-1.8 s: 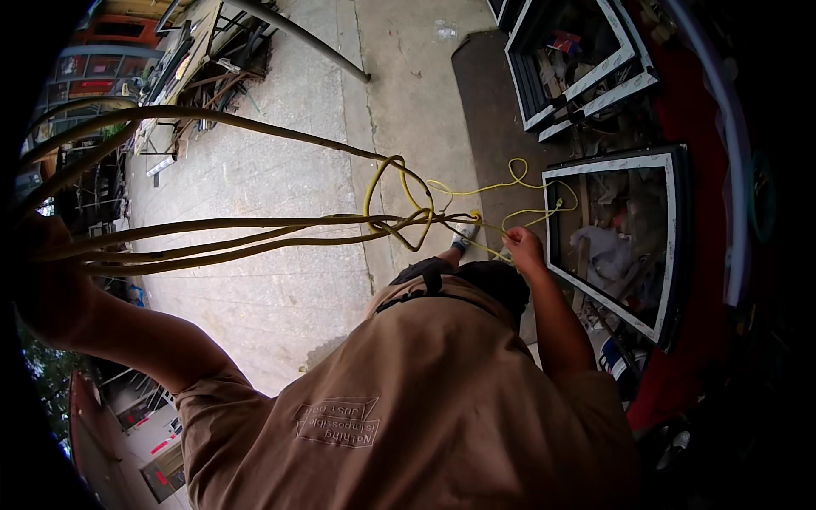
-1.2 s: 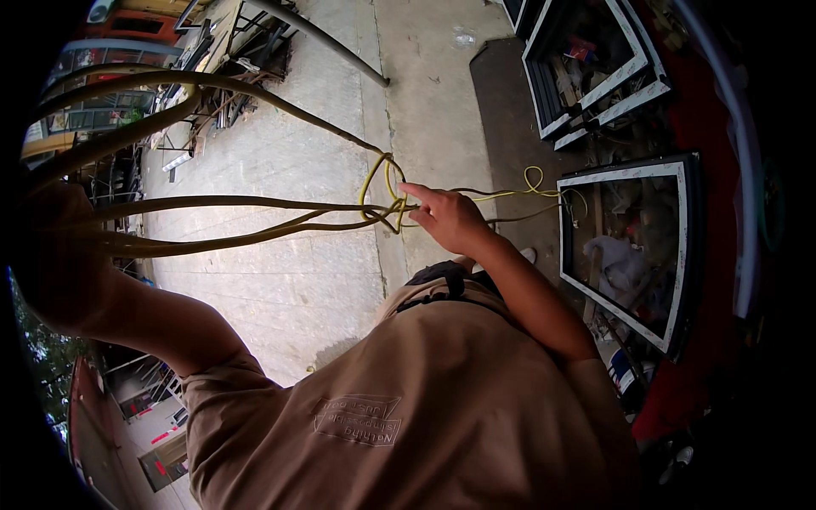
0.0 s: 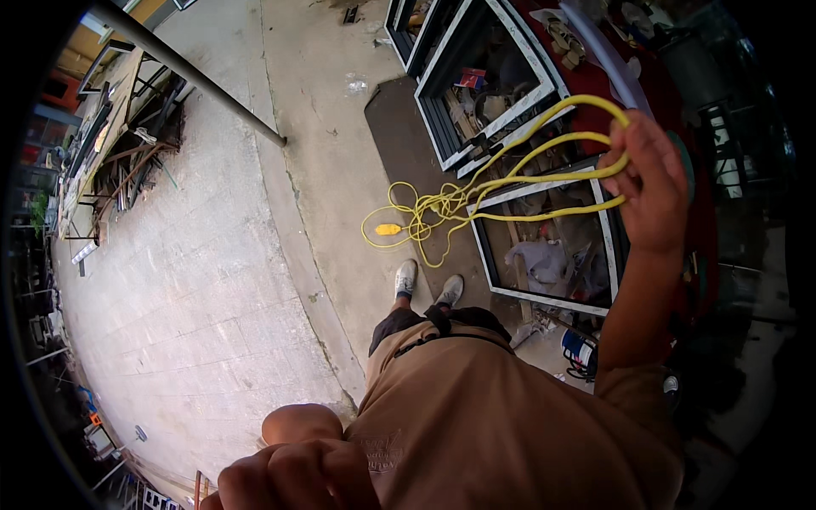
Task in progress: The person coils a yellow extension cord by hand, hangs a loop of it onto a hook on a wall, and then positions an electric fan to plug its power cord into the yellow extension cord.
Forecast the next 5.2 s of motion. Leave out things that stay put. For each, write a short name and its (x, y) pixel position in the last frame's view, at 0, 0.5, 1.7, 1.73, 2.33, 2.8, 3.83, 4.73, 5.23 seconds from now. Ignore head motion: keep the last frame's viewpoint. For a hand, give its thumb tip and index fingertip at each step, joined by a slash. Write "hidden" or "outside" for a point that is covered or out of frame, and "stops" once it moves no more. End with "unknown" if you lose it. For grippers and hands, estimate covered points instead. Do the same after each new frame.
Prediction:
yellow extension cord: (472, 204) (540, 187) (509, 241) (508, 240) (496, 245) (480, 237) (459, 245) (476, 246) (466, 233)
left hand: outside outside (314, 323)/(306, 289) (314, 315)/(306, 280) (361, 274)/(375, 268) (390, 259)/(380, 250) (356, 302)/(369, 303) (373, 320)/(376, 328) (380, 300)/(390, 294)
right hand: (630, 121)/(607, 132) (747, 112)/(733, 114) (743, 298)/(740, 309) (738, 302)/(735, 311) (668, 316)/(661, 324) (614, 297)/(614, 309) (572, 275)/(576, 288) (582, 281)/(585, 296) (594, 297)/(596, 308)

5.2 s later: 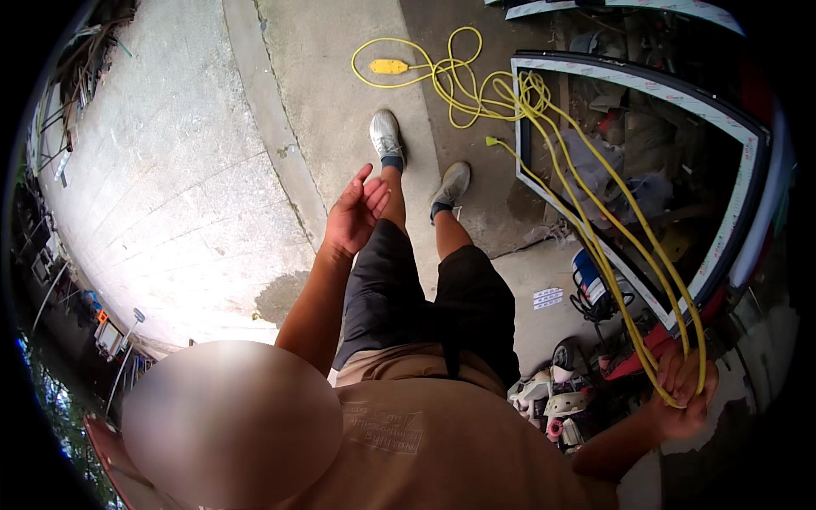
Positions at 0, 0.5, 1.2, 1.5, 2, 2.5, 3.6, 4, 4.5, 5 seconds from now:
yellow extension cord: (535, 112) (589, 261) (526, 267) (492, 291) (541, 243) (629, 322) (622, 400) (624, 412) (638, 394) (642, 385)
left hand: (354, 182)/(373, 170) (549, 225)/(535, 235) (476, 155)/(486, 156) (498, 228)/(506, 225) (538, 342)/(557, 314) (464, 224)/(474, 224) (497, 197)/(501, 187) (530, 185)/(536, 194) (465, 271)/(473, 270) (248, 198)/(264, 182)

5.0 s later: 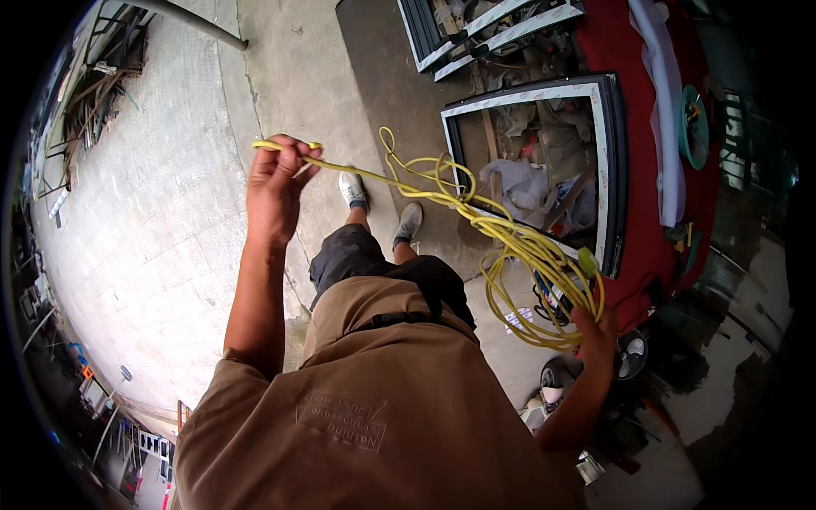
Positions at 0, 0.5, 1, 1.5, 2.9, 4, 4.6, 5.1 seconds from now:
yellow extension cord: (516, 240) (508, 236) (520, 247) (530, 261) (533, 282) (490, 238) (456, 263) (463, 239)
left hand: (287, 148)/(293, 144) (286, 154)/(291, 150) (380, 154)/(386, 153) (451, 180)/(460, 190) (457, 288)/(477, 258) (413, 326)/(412, 308) (456, 424)/(448, 403) (428, 242)/(429, 249)
right hand: (577, 311)/(575, 312) (588, 322)/(579, 314) (604, 365)/(603, 300) (620, 404)/(613, 361) (604, 392)/(597, 374) (501, 279)/(504, 290) (442, 225)/(435, 240) (460, 262)/(451, 261)

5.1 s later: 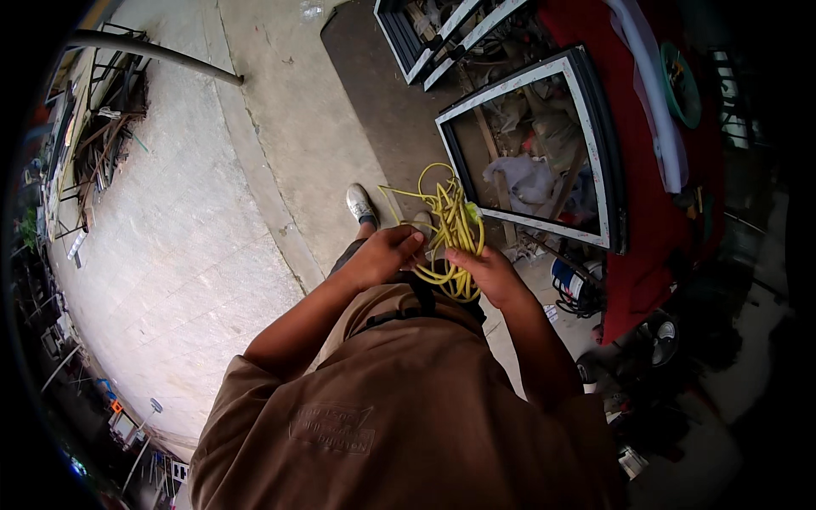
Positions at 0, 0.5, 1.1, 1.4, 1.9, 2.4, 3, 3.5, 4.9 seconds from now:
yellow extension cord: (454, 229) (449, 242) (453, 218) (458, 213) (491, 202) (490, 191) (432, 216) (456, 208) (571, 275)
left hand: (420, 237)/(424, 245) (436, 230)/(436, 242) (373, 291)/(373, 288) (350, 368)/(354, 351) (60, 271)/(77, 276) (126, 205)/(144, 200) (250, 347)/(263, 329) (168, 393)/(190, 378) (476, 229)/(474, 169)
right hand: (452, 252)/(444, 252) (447, 271)/(443, 274) (446, 224)/(450, 251) (464, 205)/(460, 231) (525, 198)/(516, 206) (522, 190)/(517, 201) (440, 196)/(441, 221) (455, 188)/(452, 207) (647, 375)/(651, 358)

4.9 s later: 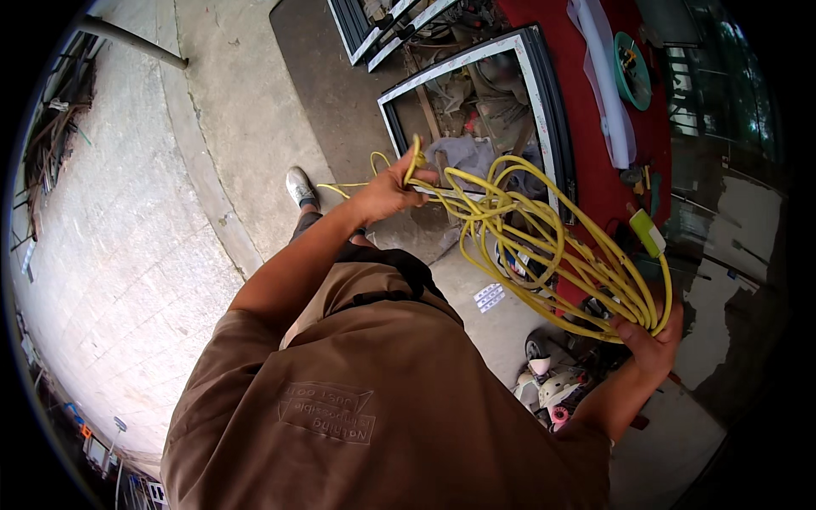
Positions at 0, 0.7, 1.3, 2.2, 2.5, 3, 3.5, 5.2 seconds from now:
yellow extension cord: (529, 236) (487, 251) (451, 219) (440, 204) (438, 189) (476, 171) (328, 133) outside
left hand: (424, 198)/(422, 139) (428, 174)/(429, 117) (292, 121)/(263, 67) (102, 97)/(88, 85) (77, 108)/(70, 100) unknown
right hand: (623, 328)/(623, 311) (547, 292)/(545, 293) (525, 248)/(514, 250) (586, 251)/(576, 244) (596, 254)/(589, 239) (607, 228)/(603, 219) (601, 179)/(591, 182) outside

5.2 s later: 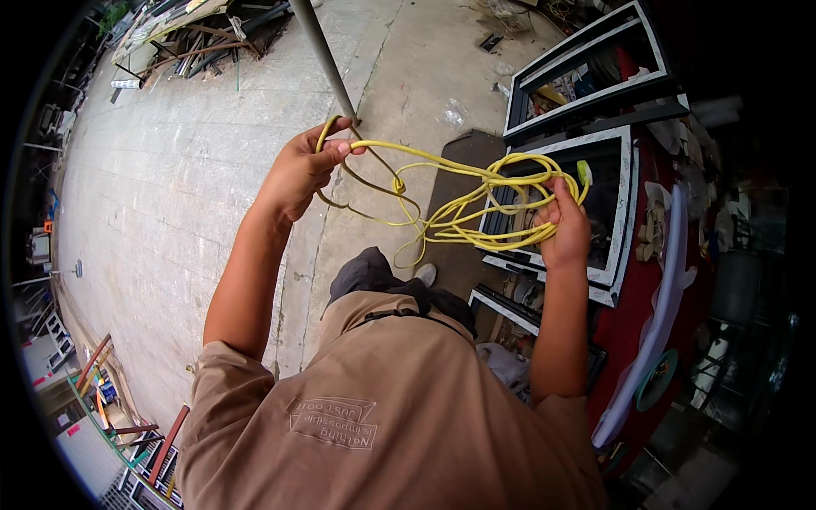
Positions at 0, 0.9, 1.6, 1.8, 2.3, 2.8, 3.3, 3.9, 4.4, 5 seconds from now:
yellow extension cord: (491, 198) (510, 38) outside outside outside outside outside outside outside outside
left hand: (349, 146)/(352, 126) (396, 23)/(401, 23) outside outside outside outside outside outside outside outside
right hand: (564, 182)/(548, 181) (583, 53)/(568, 48) (488, 3)/(482, 8) outside/(471, 4) outside outside outside outside outside outside

